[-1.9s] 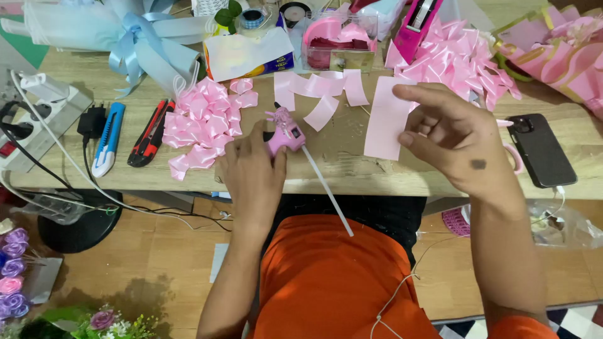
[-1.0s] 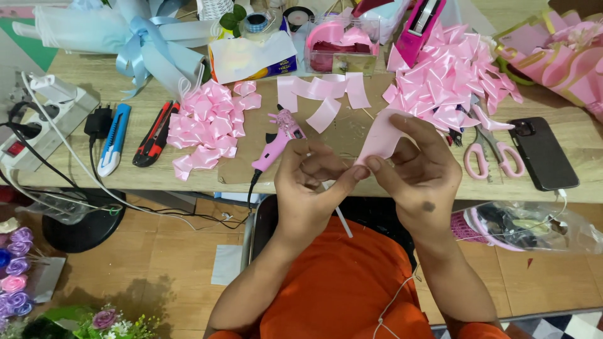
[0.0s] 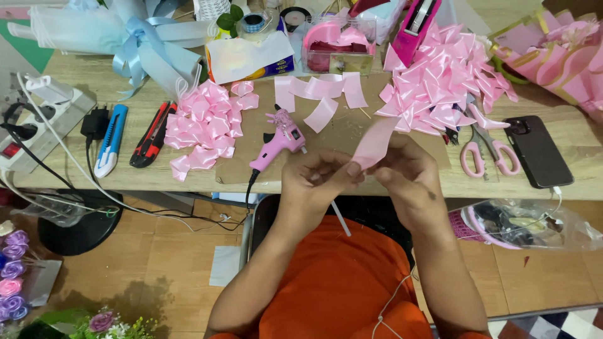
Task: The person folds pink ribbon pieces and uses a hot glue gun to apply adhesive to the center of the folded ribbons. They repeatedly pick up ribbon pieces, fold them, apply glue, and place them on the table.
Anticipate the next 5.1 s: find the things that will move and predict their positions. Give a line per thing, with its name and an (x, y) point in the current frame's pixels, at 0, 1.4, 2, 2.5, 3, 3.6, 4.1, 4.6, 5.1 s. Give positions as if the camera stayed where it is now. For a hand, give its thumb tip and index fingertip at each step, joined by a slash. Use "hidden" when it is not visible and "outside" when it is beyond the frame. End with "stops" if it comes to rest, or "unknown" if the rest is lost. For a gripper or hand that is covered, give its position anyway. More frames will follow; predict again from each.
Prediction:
pink hot glue gun: (282, 137) (282, 137) (282, 137) (282, 137) (282, 137) (291, 132) (247, 115) (267, 117) (269, 127)
pink ribbon piece: (374, 144) (371, 162) (362, 161) (359, 161) (366, 135) hidden hidden hidden hidden
pink ribbon piece: (353, 90) (353, 90) (353, 90) (353, 90) (353, 90) (358, 93) (388, 83) (344, 121) (395, 75)
pink ribbon piece: (284, 93) (284, 93) (284, 93) (284, 93) (284, 93) (284, 93) (295, 108) (315, 131) (353, 108)
left hand: (365, 168)/(358, 161) (374, 171)/(361, 131) (370, 164)/(348, 132) (370, 166)/(345, 136) (309, 142)/(296, 122) (284, 154)/(278, 129) (274, 116)/(297, 133) (293, 121)/(304, 142) (296, 126)/(301, 138)
right hand: (372, 174)/(374, 147) (383, 155)/(381, 166) (385, 156)/(376, 172) (382, 159)/(378, 163) (376, 125)/(380, 114) (369, 94)/(371, 88) (388, 98)/(387, 70) (327, 131)/(324, 127) (403, 89)/(394, 58)

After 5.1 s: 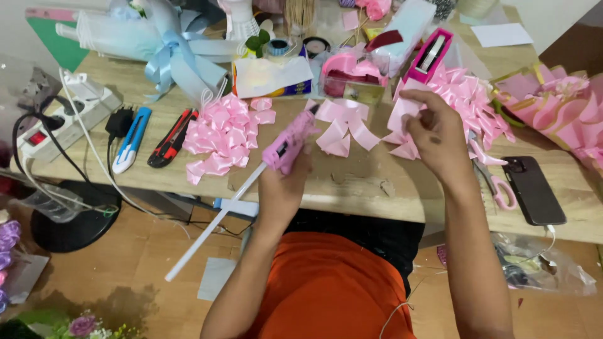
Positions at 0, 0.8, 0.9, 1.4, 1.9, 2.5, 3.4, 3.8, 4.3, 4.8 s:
pink hot glue gun: (290, 143) (339, 184) (337, 183) (343, 197) (311, 181) (313, 173) (289, 154) stops
pink ribbon piece: (406, 108) (400, 166) (400, 165) (409, 155) (415, 155) (415, 159) (388, 162) (389, 159) (388, 159) (370, 175)
left hand: (314, 144)/(317, 157) (357, 195)/(335, 196) (355, 193)/(332, 196) (359, 209)/(336, 205) (325, 189)/(313, 189) (329, 184)/(309, 172) (370, 185)/(363, 182) (367, 185)/(339, 185) (365, 177)/(362, 170) (360, 200)/(358, 175)
right hand: (410, 121)/(404, 93) (389, 177)/(386, 130) (395, 179)/(388, 131) (395, 187)/(405, 115) (403, 187)/(416, 117) (402, 192)/(418, 120) (387, 187)/(402, 130) (376, 182)/(404, 129) (372, 182)/(400, 132) (398, 165)/(413, 136)

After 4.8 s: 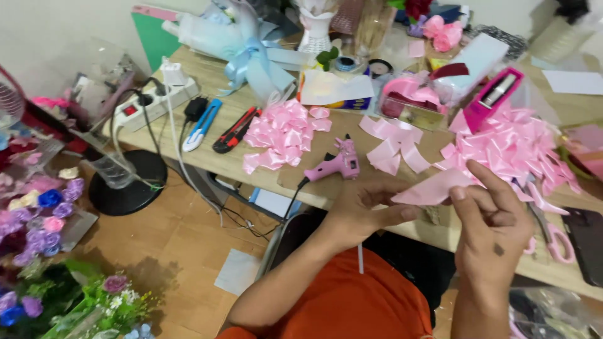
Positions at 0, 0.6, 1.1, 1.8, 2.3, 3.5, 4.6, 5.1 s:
pink hot glue gun: (339, 163) (339, 163) (339, 163) (339, 163) (339, 163) (353, 148) (370, 155) (362, 156)
pink ribbon piece: (432, 188) (421, 188) (417, 191) (417, 196) (520, 161) hidden hidden hidden
pink ribbon piece: (414, 156) (414, 156) (414, 156) (414, 156) (414, 156) (414, 156) (413, 178) (407, 187)
left hand: (414, 212)/(415, 190) (438, 210)/(432, 188) (423, 199)/(421, 191) (422, 201)/(425, 193) (383, 183)/(380, 154) (351, 169)/(348, 138) (419, 178)/(403, 168) (399, 180)/(383, 176)
right hand: (456, 188)/(476, 163) (441, 197)/(450, 190) (448, 194)/(425, 189) (446, 186)/(428, 201) (499, 165)/(520, 154) (506, 149)/(565, 134) (412, 186)/(439, 136) (410, 194)/(441, 160)

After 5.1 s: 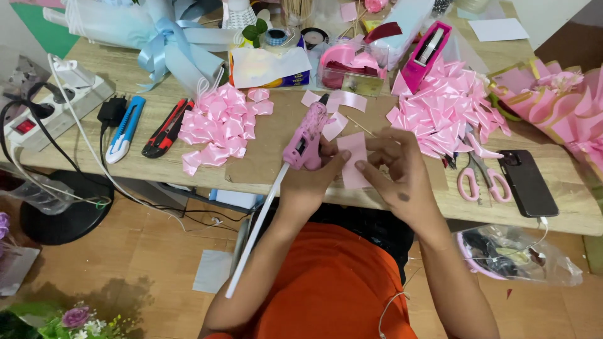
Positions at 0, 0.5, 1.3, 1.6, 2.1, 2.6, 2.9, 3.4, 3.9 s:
pink hot glue gun: (307, 136) (336, 180) (340, 184) (301, 153) (297, 145) (290, 150) stops
pink ribbon piece: (354, 161) (385, 155) (389, 147) (401, 147) (387, 143) (375, 150) (378, 151) (376, 155) (370, 194)
left hand: (346, 155)/(331, 153) (348, 187)/(330, 175) (358, 196)/(331, 194) (316, 164)/(302, 147) (292, 168)/(287, 128) (363, 177)/(358, 174) (359, 175)/(335, 185) (364, 174)/(361, 176) (364, 218)/(367, 191)
right hand: (358, 168)/(381, 128) (389, 163)/(388, 127) (390, 165)/(394, 121) (405, 166)/(417, 121) (407, 156)/(404, 118) (373, 181)/(393, 130) (370, 173)/(389, 131) (376, 166)/(388, 129) (393, 197)/(410, 185)

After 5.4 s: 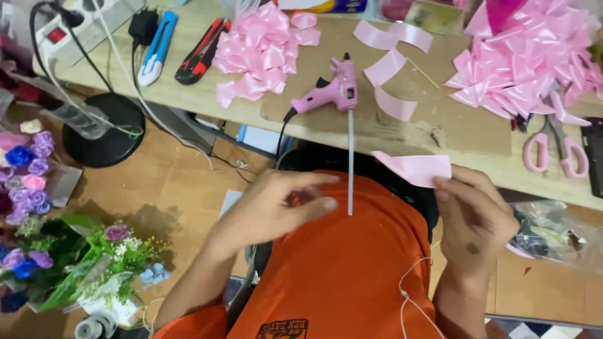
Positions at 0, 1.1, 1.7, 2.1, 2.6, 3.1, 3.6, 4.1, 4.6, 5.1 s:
pink hot glue gun: (334, 91) (334, 91) (334, 91) (334, 91) (334, 91) (343, 85) (359, 72) (141, 101) (165, 100) (310, 140)
pink ribbon piece: (416, 168) (413, 178) (411, 179) (531, 66) hidden hidden hidden hidden hidden hidden
pink ribbon piece: (394, 105) (394, 105) (394, 105) (394, 105) (432, 139) (433, 147) (455, 135) (409, 136) (418, 132) (407, 133)
left hand: (333, 206)/(340, 184) (425, 193)/(419, 193) (419, 190)/(424, 185) (403, 140)/(412, 120) (428, 146)/(437, 144) (330, 104)/(321, 79) (333, 98)/(330, 70) (147, 132)/(207, 105) (189, 140)/(193, 97) (317, 165)/(303, 155)
right hand: (439, 184)/(438, 179) (421, 189)/(440, 162) (420, 185)/(423, 179) (507, 69)/(531, 58) (435, 154)/(456, 129) (444, 148)/(473, 150) (461, 141)/(476, 149) (413, 141)/(419, 115) (426, 137)/(430, 103) (409, 145)/(426, 100)

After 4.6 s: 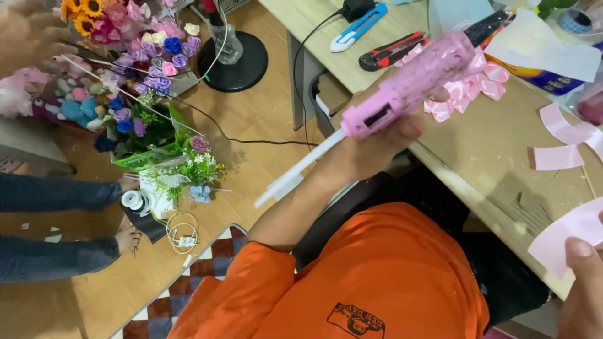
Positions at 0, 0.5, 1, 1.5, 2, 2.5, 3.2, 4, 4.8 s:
pink hot glue gun: (415, 80) (505, 180) (527, 213) (511, 219) (523, 180) (553, 140) (562, 146) stops
pink ribbon piece: (568, 235) (581, 230) (580, 239) outside outside outside outside outside (589, 253)
left hand: (420, 122)/(434, 90) (480, 206)/(475, 189) (508, 232)/(502, 211) (490, 239)/(486, 212) (504, 189)/(495, 174) (519, 158)/(544, 129) (595, 259)/(586, 252) (588, 260)/(592, 230) (586, 254)/(570, 251)
right hand: (581, 246)/(599, 218) (574, 243)/outside (572, 250)/outside (589, 254)/outside outside outside outside outside (575, 273)/(591, 260)

